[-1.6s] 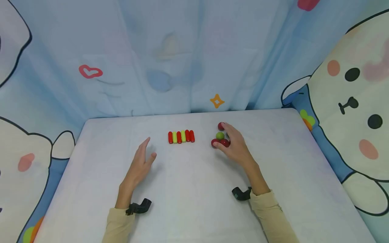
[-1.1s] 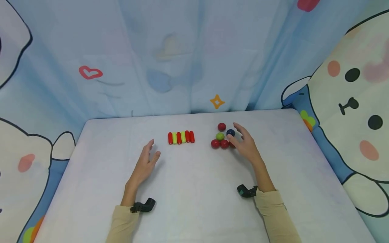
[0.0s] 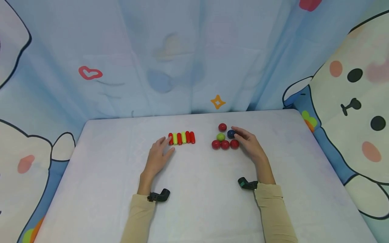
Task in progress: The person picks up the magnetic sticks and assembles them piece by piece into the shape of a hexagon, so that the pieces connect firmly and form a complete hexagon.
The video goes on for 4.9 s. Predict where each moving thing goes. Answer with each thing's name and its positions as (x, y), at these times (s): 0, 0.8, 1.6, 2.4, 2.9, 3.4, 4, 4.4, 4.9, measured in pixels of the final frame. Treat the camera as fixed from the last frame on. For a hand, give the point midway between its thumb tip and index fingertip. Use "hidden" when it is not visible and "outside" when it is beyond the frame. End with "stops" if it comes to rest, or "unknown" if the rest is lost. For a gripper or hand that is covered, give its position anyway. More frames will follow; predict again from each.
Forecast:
red magnetic stick: (171, 138) (168, 143) (167, 147) (169, 153) (173, 156) (177, 154) (179, 156) stops
blue magnetic ball: (231, 134) (233, 134) (242, 129) (244, 130) (205, 147) (202, 149) (196, 152) (194, 153) (193, 154)
left hand: (184, 142) (181, 146) (178, 148) (181, 151) (183, 152) (186, 150) (190, 153) stops
right hand: (242, 131) (243, 131) (255, 126) (256, 128) (219, 143) (214, 146) (209, 148) (206, 150) (205, 150)

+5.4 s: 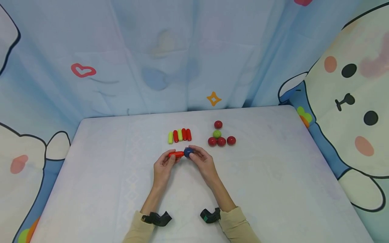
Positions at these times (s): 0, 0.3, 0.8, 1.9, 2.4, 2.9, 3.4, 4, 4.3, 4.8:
red magnetic stick: (176, 154) (176, 155) (174, 155) (172, 162) (172, 163) (171, 163) (170, 163) (158, 158) stops
blue magnetic ball: (188, 153) (188, 152) (186, 153) (183, 154) (180, 155) (177, 155) (175, 155) (165, 151) stops
left hand: (187, 152) (187, 152) (186, 152) (191, 153) (192, 153) (189, 153) (189, 152) (178, 148) stops
right hand: (200, 149) (200, 148) (200, 150) (199, 152) (198, 153) (199, 152) (198, 151) (197, 135) (197, 139) (203, 139)

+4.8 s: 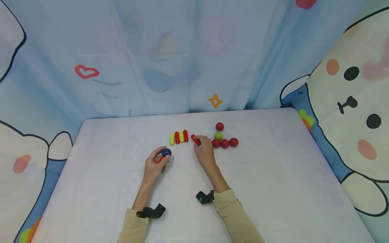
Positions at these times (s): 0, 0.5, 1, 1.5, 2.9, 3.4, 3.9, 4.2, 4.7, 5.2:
red magnetic stick: (159, 160) (160, 160) (160, 160) (160, 160) (165, 170) (161, 171) (160, 171) (160, 172) (160, 178) (159, 178)
blue magnetic ball: (167, 153) (167, 153) (167, 153) (167, 153) (166, 156) (162, 156) (161, 157) (160, 157) stops
red magnetic stick: (196, 140) (193, 138) (180, 149) (180, 148) (176, 149) (173, 153) (169, 152) stops
right hand: (204, 140) (202, 137) (190, 146) (190, 147) (189, 146) (194, 142) (207, 136) (220, 131) (227, 132) (225, 131)

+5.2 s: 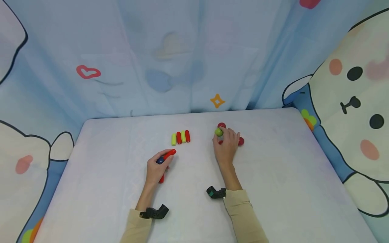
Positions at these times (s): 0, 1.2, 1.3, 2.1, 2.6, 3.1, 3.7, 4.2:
green magnetic ball: (219, 132) (187, 146) (186, 147) (184, 150) (184, 151) (183, 151) (182, 152) (179, 156)
right hand: (227, 131) (198, 143) (197, 144) (195, 146) (194, 147) (194, 147) (194, 147) (196, 145)

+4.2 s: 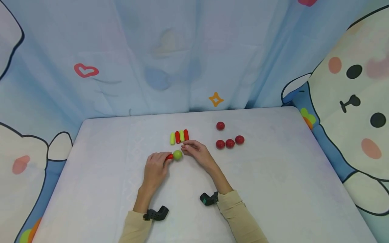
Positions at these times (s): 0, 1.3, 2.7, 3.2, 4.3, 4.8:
red magnetic stick: (186, 135) (186, 135) (187, 134) (188, 135) (194, 141) (186, 146)
right hand: (195, 144) (201, 139) (196, 142) (199, 142) (203, 141) (195, 143)

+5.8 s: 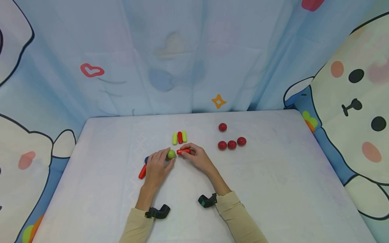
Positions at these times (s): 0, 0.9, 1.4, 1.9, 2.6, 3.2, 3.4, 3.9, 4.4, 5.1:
red magnetic stick: (142, 172) (142, 173) (142, 172) (135, 175) (132, 177) stops
blue magnetic ball: (147, 160) (146, 160) (145, 160) (139, 162) (136, 165) stops
green magnetic ball: (171, 154) (170, 153) (169, 153) (163, 154) (157, 153) hidden hidden hidden hidden (157, 153)
red magnetic stick: (184, 151) (182, 152) (181, 152) (172, 152) (168, 153) stops
right hand: (193, 150) (191, 151) (191, 151) (192, 147) (193, 147) (193, 147) (193, 147) (195, 145) (197, 144) (220, 137)

